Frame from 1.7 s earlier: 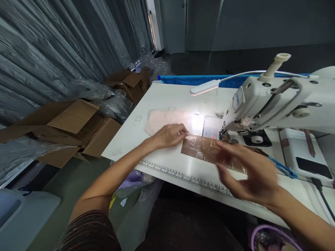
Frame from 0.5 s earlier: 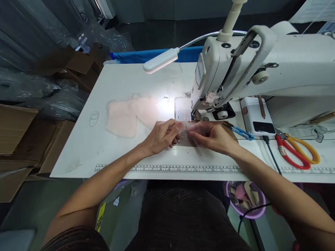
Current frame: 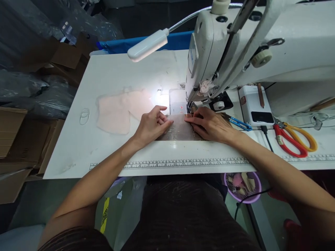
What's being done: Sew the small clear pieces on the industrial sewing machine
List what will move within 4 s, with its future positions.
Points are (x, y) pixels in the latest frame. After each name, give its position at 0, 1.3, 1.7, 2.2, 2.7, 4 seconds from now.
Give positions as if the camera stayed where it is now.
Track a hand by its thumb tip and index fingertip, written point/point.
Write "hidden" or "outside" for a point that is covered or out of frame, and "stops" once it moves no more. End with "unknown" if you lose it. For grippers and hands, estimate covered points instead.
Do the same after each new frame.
left hand: (173, 124)/(169, 112) (173, 117)/(167, 111) (184, 122)/(183, 122) (184, 122)/(190, 111) (185, 123)/(189, 111) (187, 127)/(183, 128)
right hand: (193, 127)/(185, 122) (198, 133)/(188, 134) (197, 134)/(188, 133) (195, 128)/(186, 126) (194, 129)/(186, 126) (195, 127)/(186, 119)

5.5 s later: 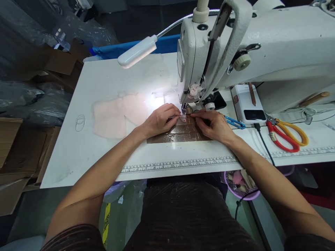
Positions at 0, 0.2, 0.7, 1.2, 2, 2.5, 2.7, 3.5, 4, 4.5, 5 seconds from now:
sheer clear mesh fabric piece: (179, 117) (180, 118) (181, 118) (179, 117) (178, 113) (175, 107) (175, 105) (166, 75) hidden hidden hidden
sheer clear mesh fabric piece: hidden hidden hidden hidden hidden hidden hidden hidden (149, 111) (176, 165) (185, 164)
left hand: (178, 118)/(180, 119) (180, 120)/(182, 121) (181, 122)/(181, 122) (181, 127)/(181, 126) (179, 127)/(182, 118) (180, 126)/(182, 113) (179, 125)/(181, 113) (166, 74)/(167, 80) (156, 108)/(154, 112) (190, 166)/(184, 166) (184, 170)/(185, 162)
right hand: (197, 120)/(190, 117) (197, 120)/(189, 117) (196, 122)/(187, 118) (191, 126)/(182, 120) (191, 124)/(184, 117) (198, 103)/(195, 114) (195, 114)/(194, 116) (196, 122)/(191, 114) (196, 123)/(191, 115) (195, 124)/(191, 116) (188, 143)/(182, 142)

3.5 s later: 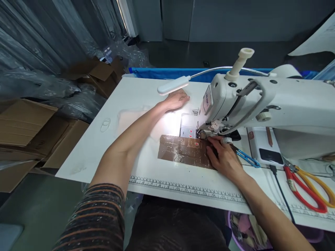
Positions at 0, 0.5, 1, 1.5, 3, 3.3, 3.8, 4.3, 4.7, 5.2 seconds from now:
sheer clear mesh fabric piece: hidden (167, 129) (182, 188) (193, 190) (181, 126) (180, 135) (188, 151) (188, 152) (190, 151) (191, 151)
left hand: (188, 99)/(187, 103) (175, 127)/(172, 130) (197, 193)/(190, 191) (191, 196)/(192, 187) (176, 108)/(180, 104) (178, 112)/(180, 112) (182, 146)/(178, 147) (183, 139)/(182, 136) (181, 132)/(177, 133) (178, 129)/(172, 132)
right hand: (208, 148)/(205, 139) (208, 150)/(205, 140) (208, 150)/(205, 141) (199, 168)/(192, 165) (196, 150)/(188, 142) (202, 147)/(196, 142) (200, 148)/(201, 149) (199, 148)/(198, 143) (202, 142)/(203, 144) (210, 137)/(207, 142)

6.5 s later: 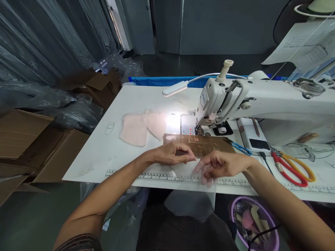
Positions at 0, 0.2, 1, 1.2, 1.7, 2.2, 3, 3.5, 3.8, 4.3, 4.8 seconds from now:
sheer clear mesh fabric piece: (191, 187) (196, 152) (201, 148) (201, 147) (185, 145) (186, 144) (187, 144) stops
left hand: (194, 161)/(195, 162) (192, 144)/(186, 145) (193, 161)/(194, 151) (195, 155)/(195, 148) (184, 144)/(182, 134) (182, 138)/(177, 127) (183, 139)/(177, 127) (186, 133)/(185, 128) (195, 140)/(194, 138) (193, 141)/(197, 133) (193, 141)/(197, 133)
right hand: (205, 181)/(193, 178) (207, 146)/(202, 144) (210, 146)/(215, 142) (202, 143)/(205, 143) (201, 150)/(192, 145) (202, 144)/(194, 139) (204, 144)/(195, 141) (204, 150)/(195, 148) (203, 149)/(195, 147) (202, 148)/(194, 143) (203, 147)/(194, 144)

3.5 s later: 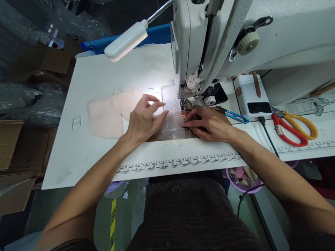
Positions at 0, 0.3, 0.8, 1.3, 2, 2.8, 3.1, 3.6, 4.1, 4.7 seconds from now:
sheer clear mesh fabric piece: (172, 125) (175, 123) (174, 124) (175, 124) (176, 123) (177, 119) (175, 116) (175, 114) (172, 112) (176, 120)
left hand: (167, 112)/(165, 107) (180, 119)/(180, 116) (178, 121)/(182, 110) (178, 121)/(183, 109) (180, 121)/(181, 122) (180, 122)/(181, 115) (179, 118)/(180, 110) (174, 103)/(173, 100) (172, 97)/(173, 91) (178, 125)/(183, 122)
right hand: (191, 129)/(182, 128) (190, 129)/(181, 128) (189, 127)/(180, 123) (189, 126)/(179, 124) (190, 127)/(179, 122) (189, 123)/(179, 115) (189, 122)/(180, 116) (203, 114)/(194, 119) (227, 98)/(216, 94) (225, 100)/(211, 96)

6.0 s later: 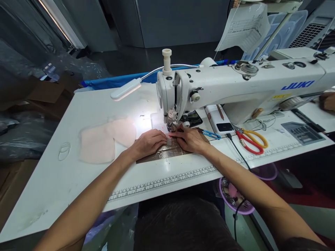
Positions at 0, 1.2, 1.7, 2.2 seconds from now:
right hand: (175, 139)/(169, 135) (179, 136)/(170, 134) (183, 131)/(176, 133) (178, 140)/(169, 136)

